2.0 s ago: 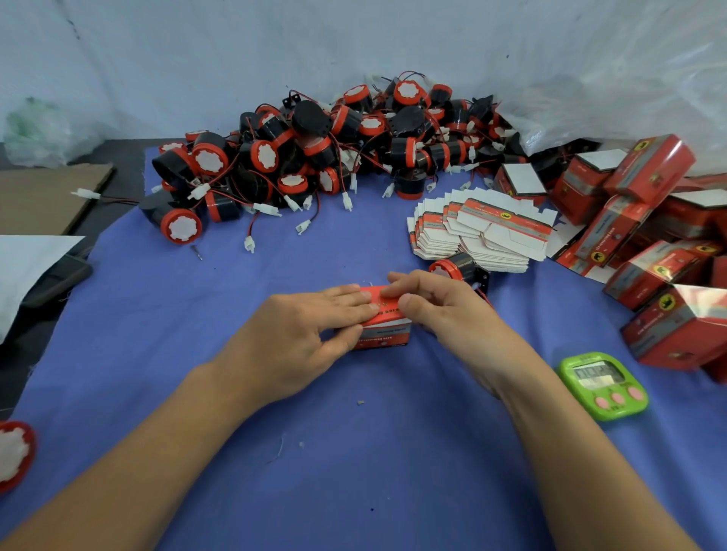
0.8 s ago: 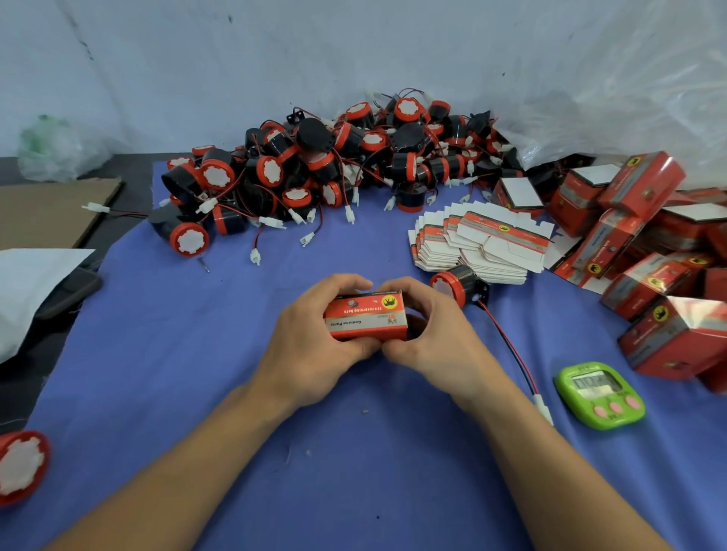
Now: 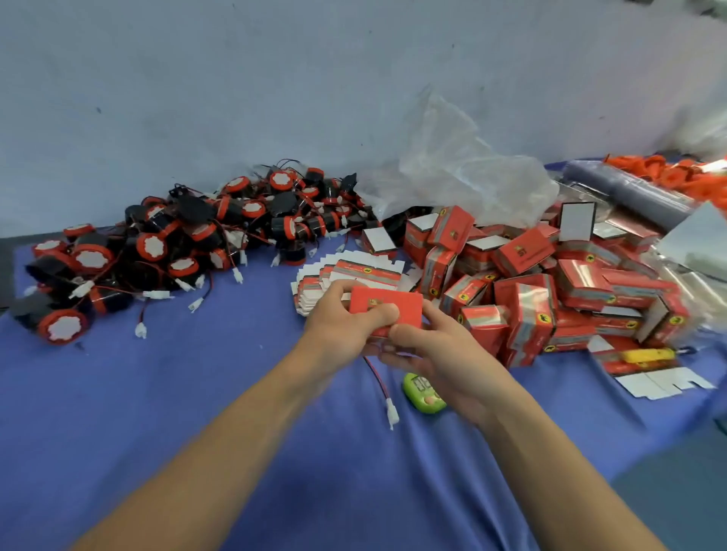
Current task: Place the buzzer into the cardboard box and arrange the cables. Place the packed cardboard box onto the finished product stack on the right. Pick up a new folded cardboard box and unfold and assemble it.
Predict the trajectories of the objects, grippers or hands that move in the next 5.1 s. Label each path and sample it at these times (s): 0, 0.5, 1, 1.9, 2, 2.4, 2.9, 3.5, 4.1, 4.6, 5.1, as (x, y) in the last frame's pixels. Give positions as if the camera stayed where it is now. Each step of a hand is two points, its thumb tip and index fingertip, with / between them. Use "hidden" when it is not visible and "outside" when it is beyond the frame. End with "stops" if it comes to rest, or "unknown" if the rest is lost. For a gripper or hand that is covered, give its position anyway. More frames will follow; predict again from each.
red cardboard box: (385, 311) (470, 263) stops
red and white folding cardboard box: (367, 273) (367, 273) (364, 272) (313, 256) (287, 262) (237, 335) (236, 350) (238, 371) (245, 349) (275, 325) (257, 350)
left hand: (394, 308)/(374, 289) (410, 289)/(419, 284) (344, 311)/(347, 308) (283, 236)/(316, 249) (244, 236)/(290, 241) (217, 340)/(226, 322) (176, 319)/(216, 316) (230, 360)/(258, 336) (239, 334)/(220, 291) (266, 353)/(253, 299) (233, 320)/(244, 314)
right hand: (387, 332)/(386, 302) (424, 286)/(420, 284) (365, 325)/(355, 306) (351, 291)/(327, 273) (333, 315)/(307, 297) (272, 341)/(271, 299) (284, 340)/(276, 330) (247, 352)/(259, 313) (246, 365)/(224, 331) (287, 323)/(275, 292) (265, 334)/(246, 315)

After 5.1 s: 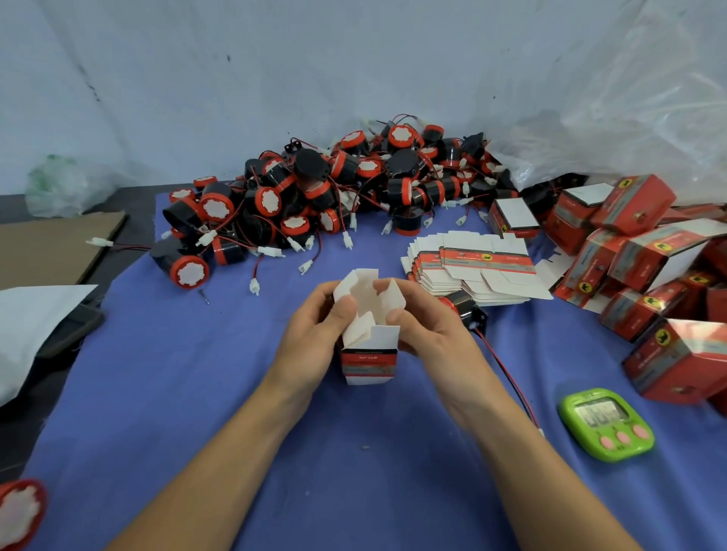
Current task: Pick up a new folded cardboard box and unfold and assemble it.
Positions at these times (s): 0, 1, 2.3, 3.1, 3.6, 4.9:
red and white folding cardboard box: (369, 328) (365, 341) (362, 362) (365, 341) (374, 327) (376, 328)
left hand: (353, 292)/(363, 286) (363, 314)/(368, 290) (368, 331)/(377, 329) (352, 340)/(374, 287) (358, 316)/(346, 277) (364, 318)/(369, 294)
right hand: (389, 314)/(369, 288) (380, 322)/(375, 290) (367, 355)/(363, 322) (387, 311)/(369, 322) (399, 315)/(379, 312) (396, 328)/(400, 326)

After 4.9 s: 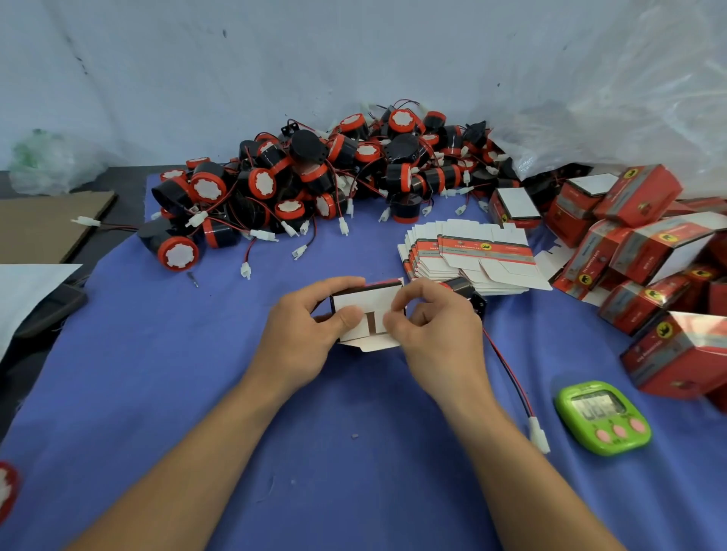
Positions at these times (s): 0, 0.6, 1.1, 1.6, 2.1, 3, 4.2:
red and white folding cardboard box: (369, 315) (366, 306) (381, 302) (373, 309) (364, 313) (362, 283) (371, 309)
left hand: (357, 304)/(363, 279) (348, 300)/(358, 274) (370, 311)/(373, 276) (358, 322)/(360, 280) (348, 333)/(354, 289) (358, 305)/(332, 247) (352, 305)/(359, 272)
right hand: (390, 315)/(395, 313) (372, 316)/(377, 316) (388, 321)/(393, 286) (377, 333)/(390, 297) (375, 323)/(373, 301) (391, 324)/(379, 286) (397, 308)/(375, 286)

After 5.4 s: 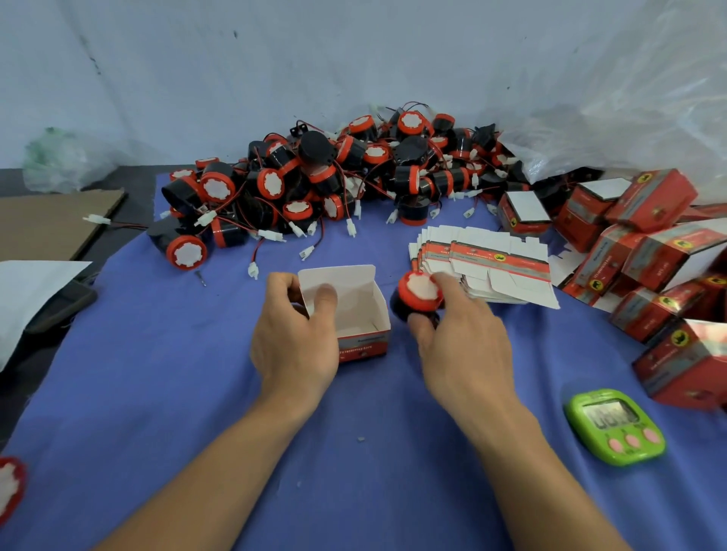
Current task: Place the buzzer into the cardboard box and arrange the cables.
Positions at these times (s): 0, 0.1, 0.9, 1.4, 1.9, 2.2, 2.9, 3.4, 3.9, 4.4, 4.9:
red and white folding cardboard box: (352, 320) (353, 320) (378, 347) (378, 334) (365, 321) (366, 314) (385, 335) (390, 337) (388, 341) (391, 339) (397, 338)
black and red wired buzzer: (417, 298) (428, 264) (377, 318) (385, 331) (360, 318) (359, 315) (382, 333) (377, 331) (382, 337) stops
left hand: (318, 283)/(305, 290) (323, 282)/(309, 291) (358, 355)/(384, 313) (361, 344)/(397, 298) (358, 308)/(339, 254) (368, 308)/(344, 268) (395, 338)/(396, 309) (390, 331)/(397, 308) (393, 338)/(393, 318) (392, 337)/(397, 305) (394, 333)/(399, 308)
right hand: (417, 314)/(427, 277) (422, 291)/(447, 239) (410, 322)/(390, 283) (368, 341)/(368, 305) (425, 358)/(450, 309) (440, 329)/(424, 304) (420, 307)/(409, 300) (401, 323)/(395, 341) (430, 332)/(433, 358) (426, 333)/(411, 343) (427, 314)/(406, 295)

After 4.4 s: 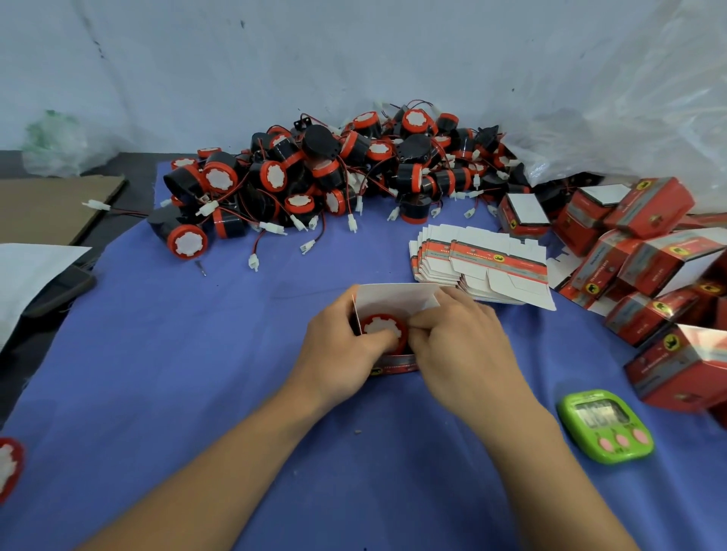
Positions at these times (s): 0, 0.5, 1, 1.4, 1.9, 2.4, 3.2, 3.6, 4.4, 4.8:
red and white folding cardboard box: (390, 334) (396, 334) (379, 338) (381, 343) (382, 345) (380, 340) (383, 344) (395, 355) (398, 333) (395, 337)
black and red wired buzzer: (383, 332) (382, 330) (369, 333) (369, 343) (371, 347) (379, 335) (381, 335) hidden hidden hidden
left hand: (391, 332)/(398, 301) (393, 328)/(399, 304) (352, 276)/(364, 298) (386, 284)/(394, 303) (381, 312)/(396, 307) (364, 330)/(390, 303) (373, 328)/(391, 305) (376, 357)/(406, 330) (374, 333)/(395, 302) (376, 329)/(401, 304)
right hand: (424, 330)/(409, 338) (426, 311)/(406, 291) (390, 341)/(386, 309) (381, 348)/(368, 313) (398, 337)/(380, 311) (410, 331)/(381, 318) (394, 328)/(388, 312) (414, 345)/(396, 336) (407, 338)/(400, 302) (410, 329)/(401, 309)

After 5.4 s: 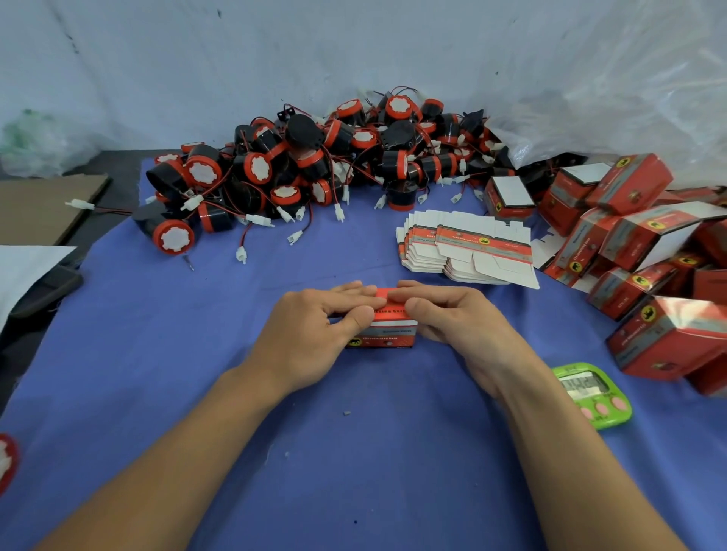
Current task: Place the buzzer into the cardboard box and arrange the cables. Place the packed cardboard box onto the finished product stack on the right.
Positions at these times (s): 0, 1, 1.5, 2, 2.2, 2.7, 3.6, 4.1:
red and white folding cardboard box: (383, 322) (376, 320) (384, 310) (382, 309) (382, 310) (375, 298) (622, 169) (622, 169)
left hand: (367, 310)/(384, 297) (371, 303)/(372, 288) (375, 320)/(360, 267) (383, 334)/(377, 292) (385, 326)/(376, 286) (385, 324)/(369, 284) (501, 254)/(524, 229) (457, 265)/(468, 262)
right hand: (403, 303)/(389, 293) (393, 316)/(385, 299) (406, 324)/(385, 288) (383, 329)/(380, 290) (390, 326)/(381, 284) (390, 327)/(381, 274) (576, 199)/(584, 188) (492, 297)/(486, 259)

